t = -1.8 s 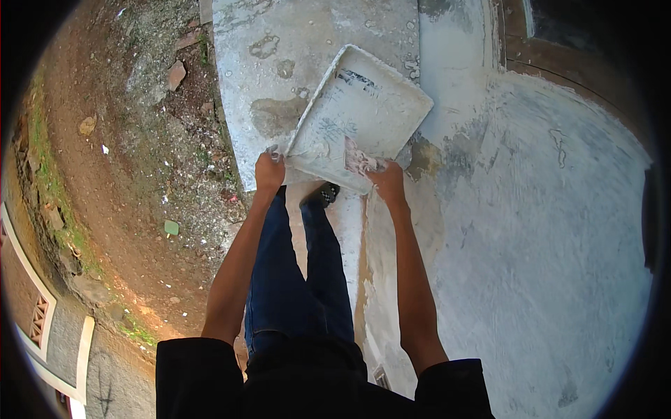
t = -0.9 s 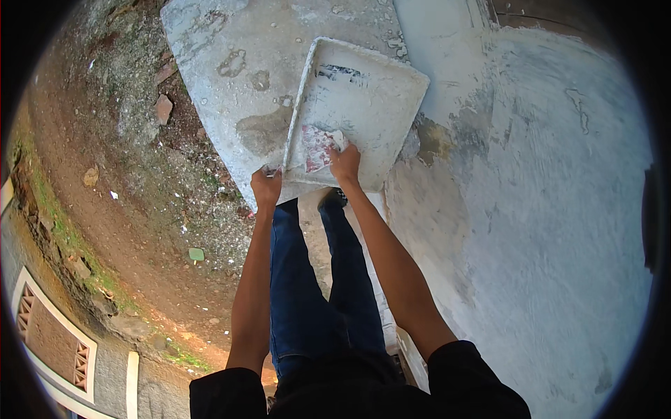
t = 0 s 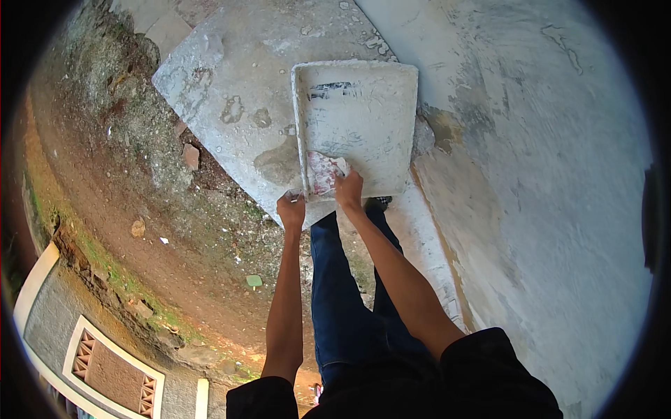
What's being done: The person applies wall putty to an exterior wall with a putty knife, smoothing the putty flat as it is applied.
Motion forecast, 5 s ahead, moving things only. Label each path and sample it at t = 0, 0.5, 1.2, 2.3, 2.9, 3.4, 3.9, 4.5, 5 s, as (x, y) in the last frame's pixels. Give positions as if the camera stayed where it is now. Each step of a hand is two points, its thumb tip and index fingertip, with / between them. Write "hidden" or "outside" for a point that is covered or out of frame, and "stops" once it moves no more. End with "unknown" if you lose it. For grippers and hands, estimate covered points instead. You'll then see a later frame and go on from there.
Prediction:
red putty knife coated in white putty: (324, 172) (329, 166) (335, 168) (360, 138) (336, 169) (336, 166) (329, 174) (337, 165) (399, 147)
right hand: (337, 176)/(340, 166) (342, 168)/(342, 159) (350, 170)/(353, 158) (369, 140)/(372, 129) (353, 165)/(349, 147) (346, 170)/(348, 161) (340, 177)/(341, 169) (347, 168)/(347, 160) (410, 151)/(414, 139)

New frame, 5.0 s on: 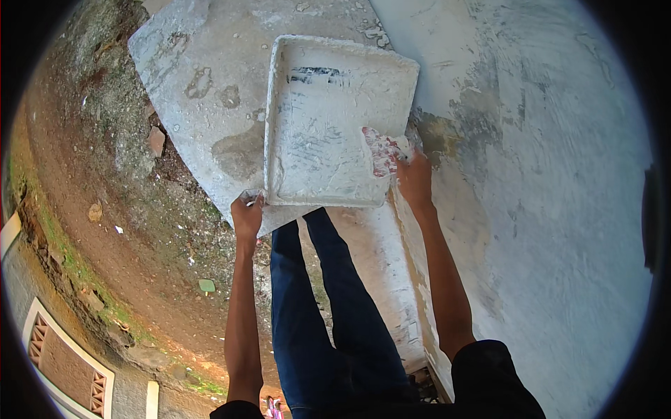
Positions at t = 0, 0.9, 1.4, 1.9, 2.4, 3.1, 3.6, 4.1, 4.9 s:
red putty knife coated in white putty: (383, 151) (358, 134) (356, 146) (362, 167) (387, 160) (341, 180) (372, 170) (375, 160) (386, 142)
right hand: (395, 157)/(401, 144) (370, 126)/(359, 112) (370, 144)/(360, 130) (379, 165)/(375, 148) (399, 171)/(404, 153) (349, 197)/(360, 177) (361, 187)/(371, 179) (365, 178)/(374, 170) (377, 158)/(388, 149)

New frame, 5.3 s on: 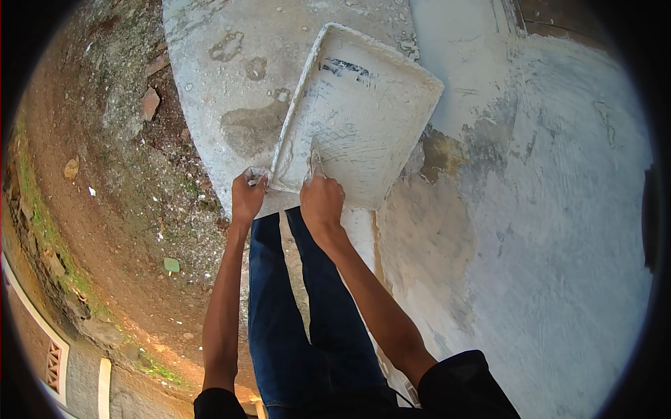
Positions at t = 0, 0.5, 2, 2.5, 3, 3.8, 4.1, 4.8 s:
red putty knife coated in white putty: (315, 163) (320, 157) (309, 161) (311, 163) (301, 158) (339, 149) (350, 156) (341, 165)
left hand: (264, 176)/(264, 176) (264, 176)/(265, 176) (263, 176)/(264, 175) (263, 177)/(264, 177) (263, 176)/(262, 175) (260, 176)/(262, 176) (255, 175)/(257, 170) (264, 173)/(259, 162)
right hand: (307, 183)/(315, 187) (328, 167)/(329, 153) (318, 172)/(322, 159) (320, 169)/(321, 159) (310, 162)/(312, 152) (348, 157)/(347, 142) (359, 165)/(357, 149) (346, 167)/(339, 162)

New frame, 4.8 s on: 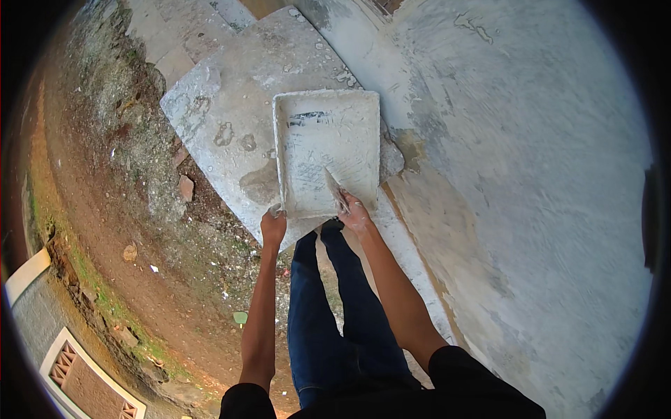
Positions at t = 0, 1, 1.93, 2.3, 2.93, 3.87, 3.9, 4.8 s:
red putty knife coated in white putty: (335, 190) (381, 201) (493, 309) (499, 346) (512, 379) hidden hidden hidden
left hand: (281, 214)/(276, 207) (287, 221)/(288, 213) (422, 267)/(426, 263) (447, 307)/(448, 300) (504, 338)/(507, 332) unknown
right hand: (340, 190)/(333, 188) (388, 201)/(378, 191) (485, 323)/(490, 313) (493, 356)/(498, 346) (505, 386)/(510, 380) unknown

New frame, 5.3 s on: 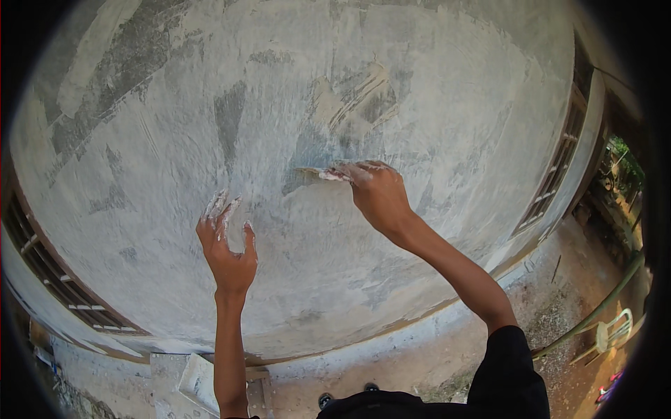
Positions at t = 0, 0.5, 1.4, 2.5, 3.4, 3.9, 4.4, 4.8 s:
red putty knife coated in white putty: (327, 173) (369, 81) (371, 72) (369, 55) (374, 121) (345, 168) (365, 147) (400, 78)
left hand: (245, 227)/(238, 203) (248, 242)/(240, 218) (274, 213)/(261, 184) (270, 168)/(243, 135) (270, 174)/(249, 137) (269, 174)/(247, 136) stops
right hand: (360, 182)/(346, 170) (390, 102)/(376, 80) (386, 115)/(381, 100) (391, 80)/(378, 65) (390, 162)/(383, 143) (357, 195)/(351, 182) (370, 181)/(364, 166) (407, 119)/(403, 98)

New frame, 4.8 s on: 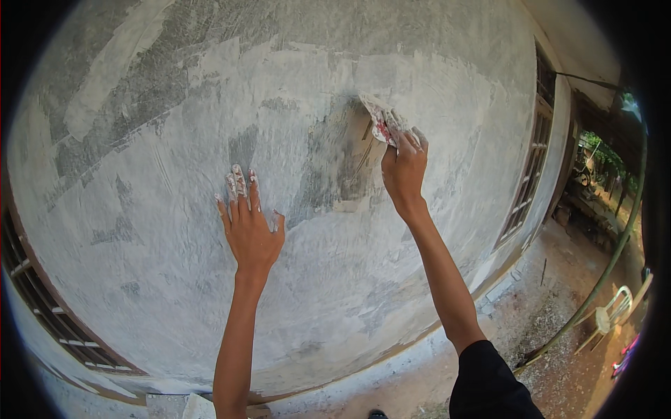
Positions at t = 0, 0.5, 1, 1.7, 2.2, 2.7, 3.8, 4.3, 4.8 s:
red putty knife coated in white putty: (384, 119) (325, 223) (342, 147) (325, 216) (333, 144) (342, 157) (352, 133) (332, 224) (320, 163)
left hand: (271, 215)/(251, 179) (275, 214)/(251, 176) (274, 214)/(251, 175) (277, 214)/(254, 176) (274, 215)/(252, 176) (275, 217)/(253, 177) (270, 218)/(250, 178) (331, 273)/(313, 259) (330, 212)/(327, 186)
right hand: (391, 154)/(387, 137) (341, 251)/(334, 238) (372, 146)/(364, 132) (339, 244)/(332, 232) (364, 139)/(356, 121) (355, 188)/(347, 174) (369, 164)/(363, 147) (347, 259)/(341, 248) (385, 225)/(381, 208)

